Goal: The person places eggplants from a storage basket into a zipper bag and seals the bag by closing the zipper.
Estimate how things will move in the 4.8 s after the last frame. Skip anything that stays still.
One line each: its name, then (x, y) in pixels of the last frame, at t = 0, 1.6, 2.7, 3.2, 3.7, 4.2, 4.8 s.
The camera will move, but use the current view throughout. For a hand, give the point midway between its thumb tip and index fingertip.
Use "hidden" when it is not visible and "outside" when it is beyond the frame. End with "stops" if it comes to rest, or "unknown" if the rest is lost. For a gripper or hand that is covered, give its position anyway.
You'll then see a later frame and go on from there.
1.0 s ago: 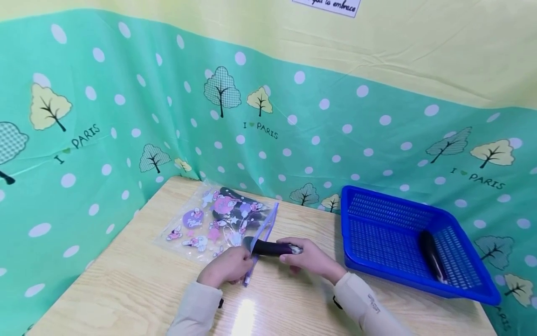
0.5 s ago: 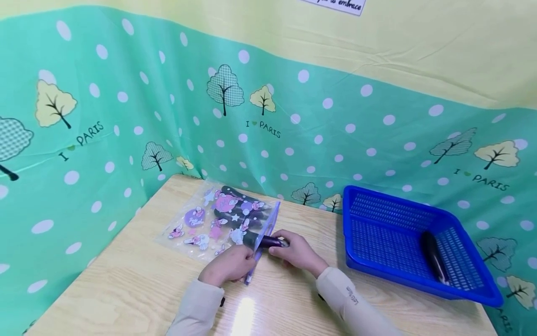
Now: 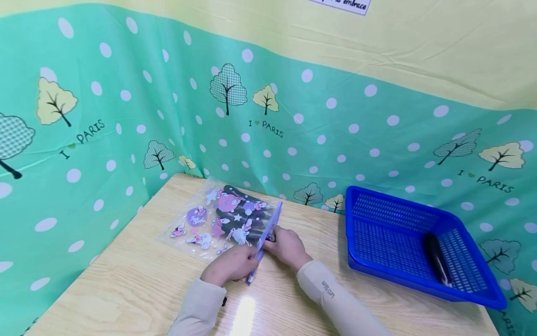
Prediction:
dark purple eggplant: (248, 234) (232, 226) stops
dark purple eggplant: (437, 259) (437, 259) hidden hidden hidden (380, 229) (373, 219)
right hand: (261, 241) (277, 234) unknown

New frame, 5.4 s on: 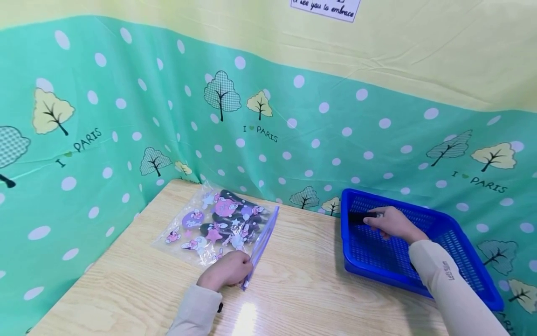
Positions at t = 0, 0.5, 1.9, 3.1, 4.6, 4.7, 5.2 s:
dark purple eggplant: (363, 218) (367, 215) (322, 244) (262, 256) (235, 247) stops
right hand: (366, 219) (369, 214) (327, 245) (268, 259) (249, 257) stops

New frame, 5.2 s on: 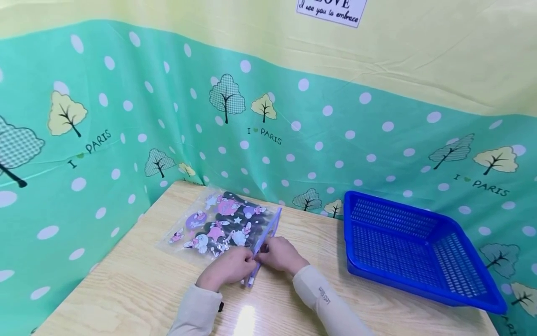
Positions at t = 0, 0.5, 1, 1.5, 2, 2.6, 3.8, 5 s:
clear cartoon-printed zipper bag: (223, 227) (224, 228) (225, 228) (226, 228) (230, 221) stops
left hand: (249, 269) (256, 264) (256, 271) (256, 270) (247, 240) (238, 221) (240, 222) (228, 215)
right hand: (255, 256) (273, 258) (257, 262) (258, 262) (249, 239) (247, 222) (242, 222) (251, 225)

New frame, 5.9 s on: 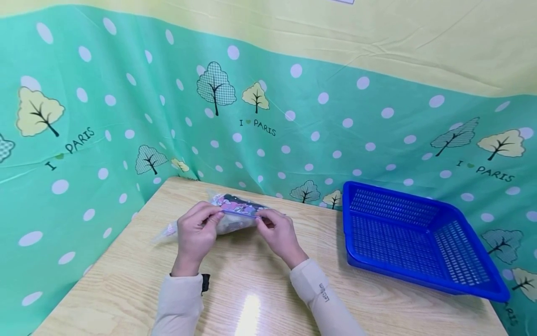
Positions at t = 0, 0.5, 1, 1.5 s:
left hand: (219, 212) (216, 211) (211, 210) (200, 209)
right hand: (252, 220) (255, 217) (264, 215) (275, 211)

